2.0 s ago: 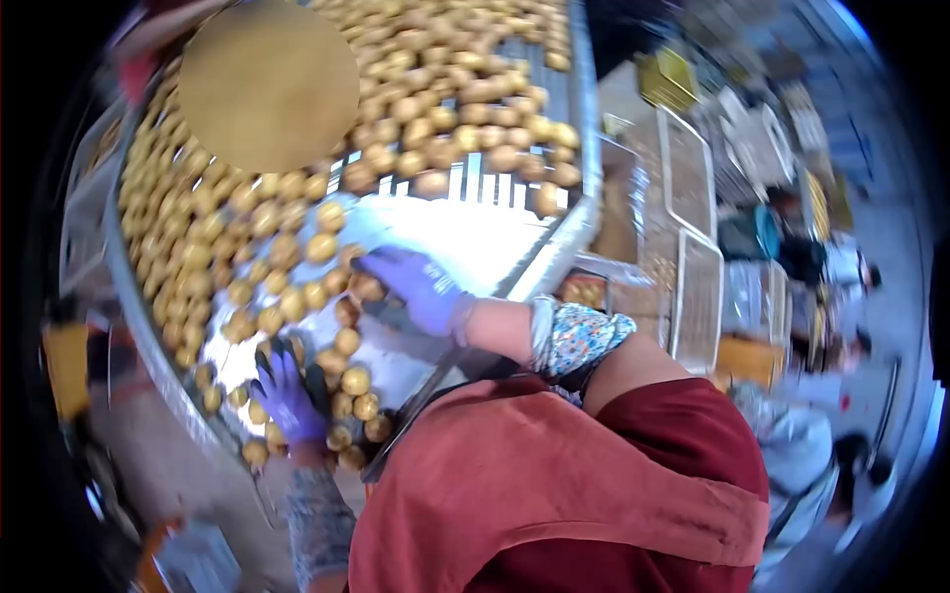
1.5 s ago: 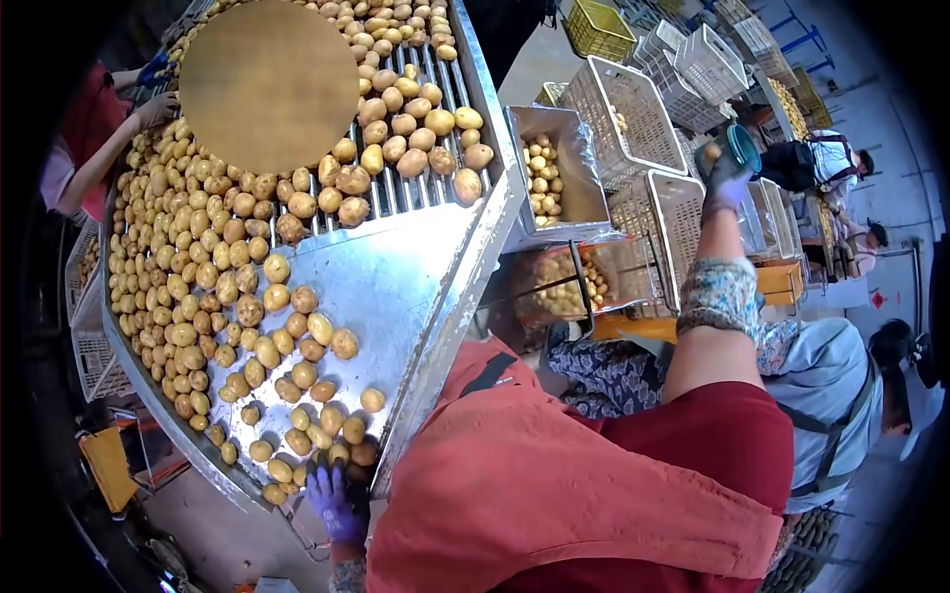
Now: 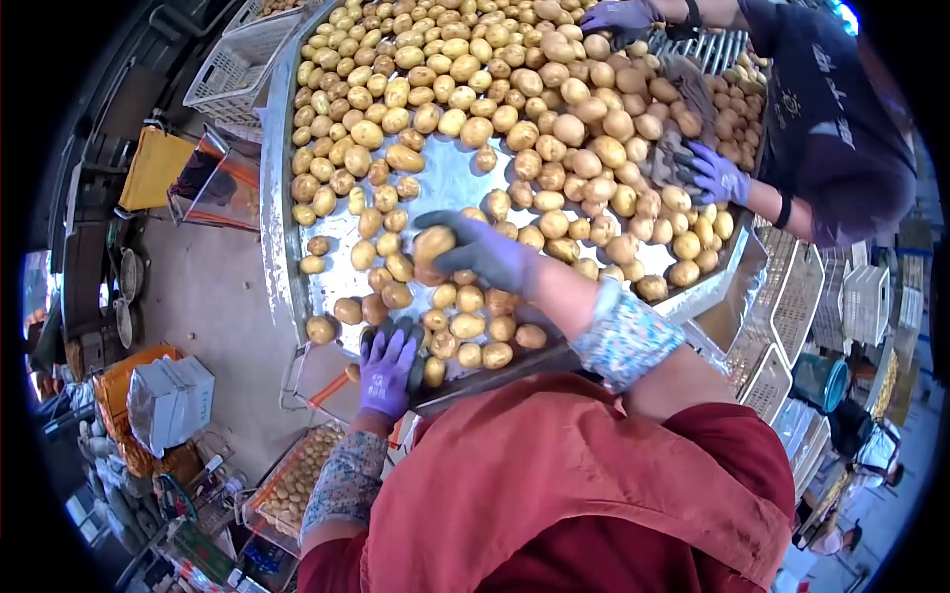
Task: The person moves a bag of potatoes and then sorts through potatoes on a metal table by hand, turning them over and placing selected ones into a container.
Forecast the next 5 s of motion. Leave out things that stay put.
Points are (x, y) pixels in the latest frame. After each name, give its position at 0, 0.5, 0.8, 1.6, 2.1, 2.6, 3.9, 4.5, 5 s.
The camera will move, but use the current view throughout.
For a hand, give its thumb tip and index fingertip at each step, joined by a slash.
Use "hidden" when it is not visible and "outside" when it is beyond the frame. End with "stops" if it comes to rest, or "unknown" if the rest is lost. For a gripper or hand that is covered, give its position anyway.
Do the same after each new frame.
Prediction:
large tan potato: (433, 249) (856, 401) hidden hidden hidden hidden hidden hidden hidden
left hand: (409, 366)/(413, 338) (445, 357)/(437, 324) (482, 389)/(492, 360) (440, 376)/(430, 342) (413, 351)/(411, 319) (492, 351)/(513, 317) (488, 354)/(489, 320) (375, 347)/(346, 325) (409, 383)/(409, 357)
right hand: (433, 267)/(416, 231) (834, 383)/(864, 391) (809, 331)/(832, 327) (545, 326)/(546, 299) (601, 336)/(607, 306) (641, 272)/(654, 242) (542, 289)/(531, 256) (528, 353)/(507, 332) (538, 286)/(526, 259)

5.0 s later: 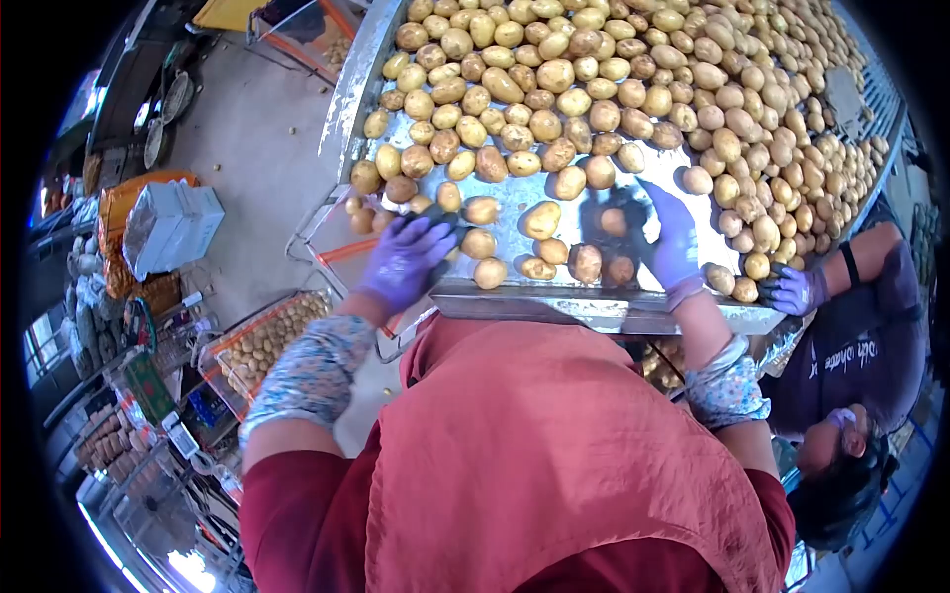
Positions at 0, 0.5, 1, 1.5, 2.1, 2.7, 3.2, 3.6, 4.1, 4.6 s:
oval golden potato: hidden hidden (563, 115) (626, 225) (750, 372) hidden hidden hidden hidden hidden
oblong golden potato: hidden hidden hidden (628, 191) (769, 338) hidden hidden hidden hidden hidden
left hand: (442, 267)/(456, 238) (490, 184)/(489, 144) (406, 183)/(393, 147) (500, 106)/(499, 86) (532, 244)/(540, 213) (470, 282)/(480, 244) (421, 140)/(402, 110) (494, 265)/(515, 238) (545, 237)/(559, 200) (505, 261)/(512, 232)
right hand: (630, 223)/(632, 190) (516, 204)/(500, 180) (580, 113)/(556, 98) (648, 190)/(620, 187) (778, 350)/(761, 335) (596, 277)/(613, 244) (520, 245)/(514, 200) (533, 72)/(513, 48) (510, 75)/(504, 49) (448, 99)/(440, 81)

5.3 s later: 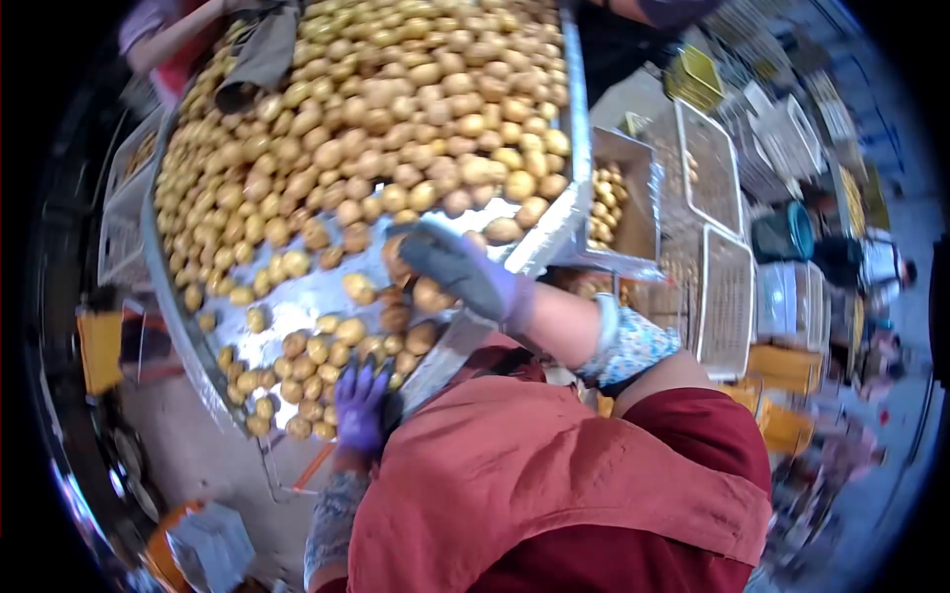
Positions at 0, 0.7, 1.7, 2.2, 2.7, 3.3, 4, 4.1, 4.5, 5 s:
small oval potato: hidden hidden (372, 284) (415, 284) hidden hidden hidden hidden hidden hidden
brownish potato: hidden hidden hidden hidden hidden hidden (388, 370) (388, 352) (718, 222) hidden
left hand: (392, 401)/(385, 371) (376, 439)/(368, 413) (361, 358)/(333, 335) (360, 405)/(346, 373) (407, 370)/(404, 348) (291, 427)/(271, 411) (283, 386)/(272, 372) (282, 368)/(266, 364) (403, 387)/(396, 354) (374, 363)/(345, 337)
right hand: (411, 246)/(397, 246) (469, 297)/(457, 274) (576, 198)/(597, 167) (423, 303)/(410, 265) (422, 258)/(408, 223) (340, 317)/(321, 291) (398, 378)/(382, 360) (389, 374)/(378, 351) (690, 203)/(742, 183) (386, 350)/(373, 311)

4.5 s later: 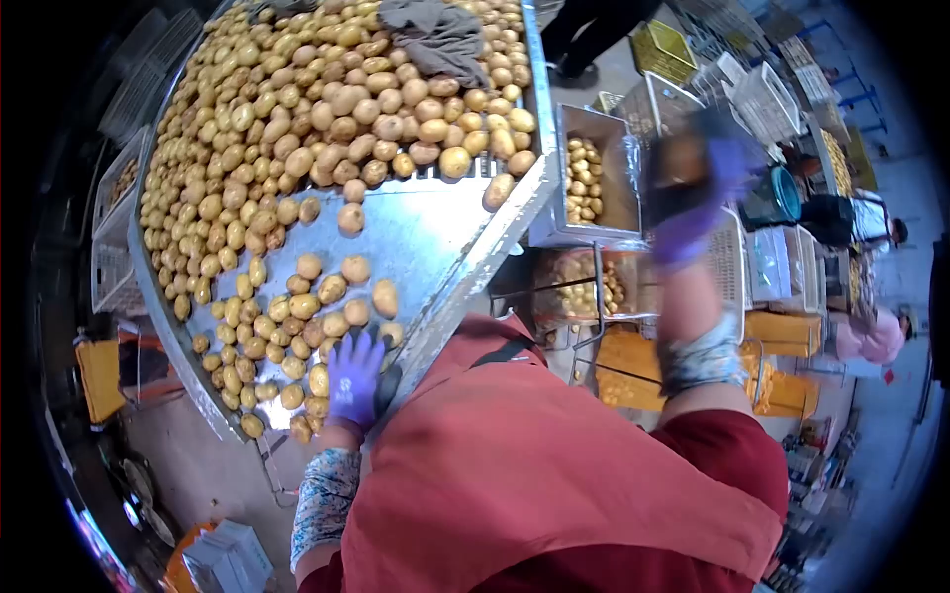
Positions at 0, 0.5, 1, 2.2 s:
left hand: (388, 372)/(379, 340) (357, 350)/(327, 327) (216, 355)/(190, 354) (259, 337)/(233, 325)
right hand: (648, 142)/(699, 115) (368, 336)/(353, 298) (264, 284)/(243, 273) (285, 311)/(262, 304)

